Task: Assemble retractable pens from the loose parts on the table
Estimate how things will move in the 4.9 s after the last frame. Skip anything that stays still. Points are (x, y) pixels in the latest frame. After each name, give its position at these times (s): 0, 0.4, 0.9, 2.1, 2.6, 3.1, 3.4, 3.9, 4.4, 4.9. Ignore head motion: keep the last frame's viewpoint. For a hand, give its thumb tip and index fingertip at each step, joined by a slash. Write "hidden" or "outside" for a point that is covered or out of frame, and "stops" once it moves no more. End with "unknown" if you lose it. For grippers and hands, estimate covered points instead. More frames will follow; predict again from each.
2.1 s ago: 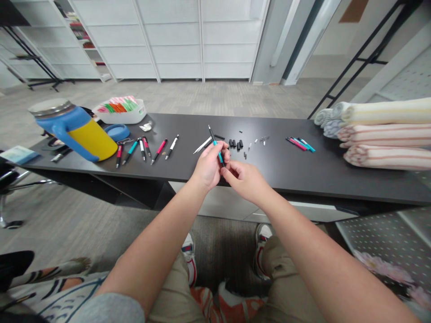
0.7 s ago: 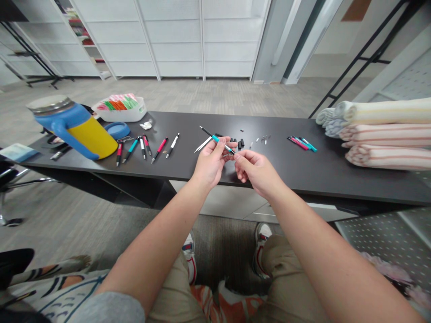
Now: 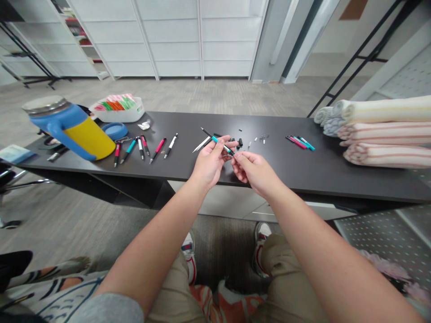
teal retractable pen with black grip: (219, 143) (220, 143) (220, 143) (228, 145) (223, 146) (212, 141) (206, 138) (208, 139) (213, 146) (219, 151)
left hand: (225, 138)/(229, 139) (225, 139)/(226, 137) (223, 137)/(226, 137) (231, 146)/(238, 142) (225, 142)/(232, 146) unknown
right hand: (233, 153)/(233, 165) (229, 158)/(232, 170) (226, 163)/(231, 174) (221, 171)/(231, 178) (221, 173)/(227, 178) (240, 157)/(237, 156) (224, 152)/(222, 148) (223, 153)/(221, 152) (240, 141)/(238, 137) (240, 142)/(235, 142)

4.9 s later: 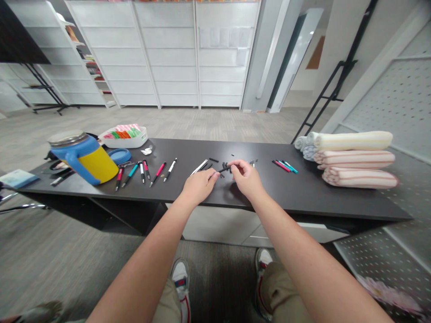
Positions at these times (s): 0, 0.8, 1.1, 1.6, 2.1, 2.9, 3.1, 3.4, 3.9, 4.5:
teal retractable pen with black grip: (214, 175) (215, 178) (214, 177) (214, 175) (215, 178) (214, 181) (215, 181) (215, 180) (192, 166) (190, 166)
left hand: (218, 174)/(216, 180) (220, 179)/(220, 181) (219, 177)/(218, 180) (218, 176)/(217, 181) (219, 180)/(218, 183) (219, 182)/(219, 183) (219, 183)/(220, 184) (220, 182)/(219, 185) (192, 158)/(196, 160) (188, 157)/(193, 161)
right hand: (232, 167)/(228, 166) (224, 174)/(222, 175) (226, 169)/(226, 168) (230, 168)/(228, 169) (226, 174)/(226, 173) (224, 179)/(223, 178) (224, 179)/(223, 178) (225, 179)/(224, 177) (237, 154)/(236, 156) (236, 155)/(235, 157)

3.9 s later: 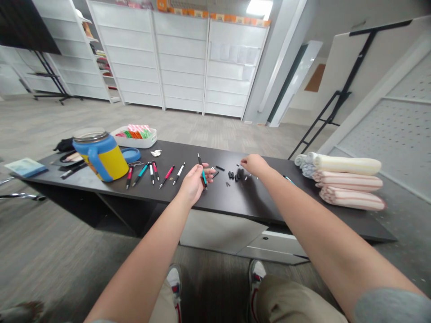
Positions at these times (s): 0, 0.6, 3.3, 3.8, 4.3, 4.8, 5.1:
teal retractable pen with black grip: (203, 172) (201, 172) (219, 181) (227, 186) stops
left hand: (204, 165)/(207, 166) (200, 163)/(205, 167) (226, 183)/(229, 185) (229, 190)/(228, 187) (229, 192)/(224, 191) stops

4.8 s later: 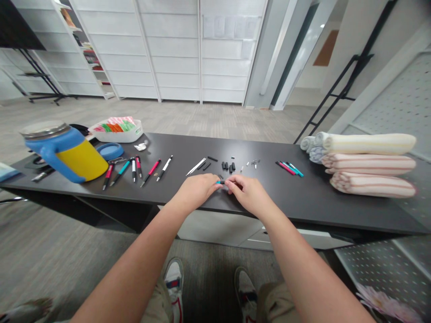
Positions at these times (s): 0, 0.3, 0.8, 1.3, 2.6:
right hand: (227, 184)/(225, 185) (227, 184)/(225, 184) (226, 185)/(225, 180) (227, 184)/(226, 184) (249, 173)/(249, 167)

